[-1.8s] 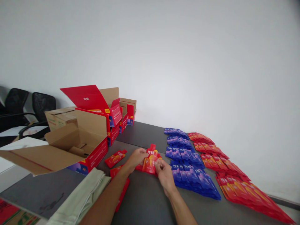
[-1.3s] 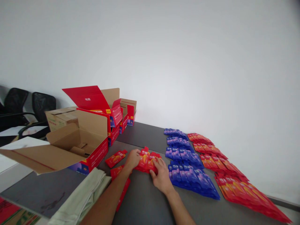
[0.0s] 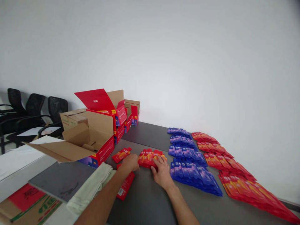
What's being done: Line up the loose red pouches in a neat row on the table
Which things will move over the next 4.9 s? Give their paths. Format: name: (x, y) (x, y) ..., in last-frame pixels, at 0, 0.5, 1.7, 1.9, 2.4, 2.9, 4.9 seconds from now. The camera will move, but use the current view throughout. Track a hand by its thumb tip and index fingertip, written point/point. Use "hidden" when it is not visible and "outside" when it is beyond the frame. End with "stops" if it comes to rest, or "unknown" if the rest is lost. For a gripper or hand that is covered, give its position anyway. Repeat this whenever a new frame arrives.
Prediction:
red spouted pouch: (125, 186) (125, 186) (154, 164) (154, 162) (166, 155) (158, 156) (158, 156)
left hand: (137, 169)/(138, 163) (136, 166)/(137, 162) (154, 148)/(154, 149) (155, 148)/(154, 149) (156, 157)/(156, 150) (157, 163)/(159, 159) unknown
right hand: (154, 168)/(154, 159) (155, 167)/(153, 159) (154, 160)/(155, 166) (154, 160)/(155, 165) (166, 154)/(170, 150) (161, 164)/(161, 155) (157, 169)/(156, 158)

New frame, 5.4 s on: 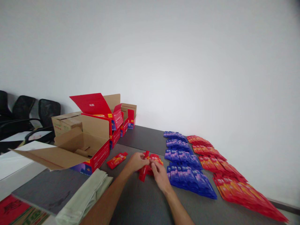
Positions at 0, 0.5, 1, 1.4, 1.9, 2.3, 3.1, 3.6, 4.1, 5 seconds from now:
red spouted pouch: (144, 167) (155, 156) (150, 159) (146, 162) (147, 159) (138, 162) (138, 162) (138, 162) hidden hidden
red spouted pouch: (117, 160) (117, 160) (117, 160) (117, 160) (117, 160) (117, 160) (117, 160) (120, 160) (141, 155) (147, 162)
left hand: (147, 162)/(147, 162) (154, 165)/(155, 164) (151, 155)/(151, 156) (147, 152)/(146, 154) (147, 156)/(145, 152) (146, 161)/(148, 161) (135, 161)/(135, 158) (125, 161)/(125, 158) (139, 152)/(140, 153) (147, 149)/(147, 153)
right hand: (153, 164)/(149, 161) (157, 160)/(154, 161) (152, 165)/(154, 169) (149, 170)/(149, 171) (156, 163)/(156, 158) (151, 171)/(151, 161) (155, 167)/(153, 160) (153, 168)/(151, 162) (154, 164)/(152, 160) (148, 170)/(150, 175)

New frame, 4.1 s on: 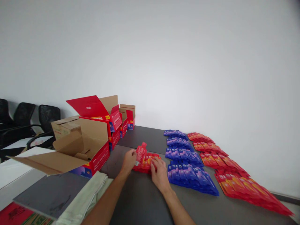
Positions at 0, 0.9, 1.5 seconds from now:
red spouted pouch: (140, 156) (145, 161) (153, 154)
left hand: (138, 153)/(139, 154) (146, 149)/(146, 153) (150, 153)/(147, 152)
right hand: (153, 164)/(151, 160) (148, 170)/(150, 175) (154, 162)/(155, 167)

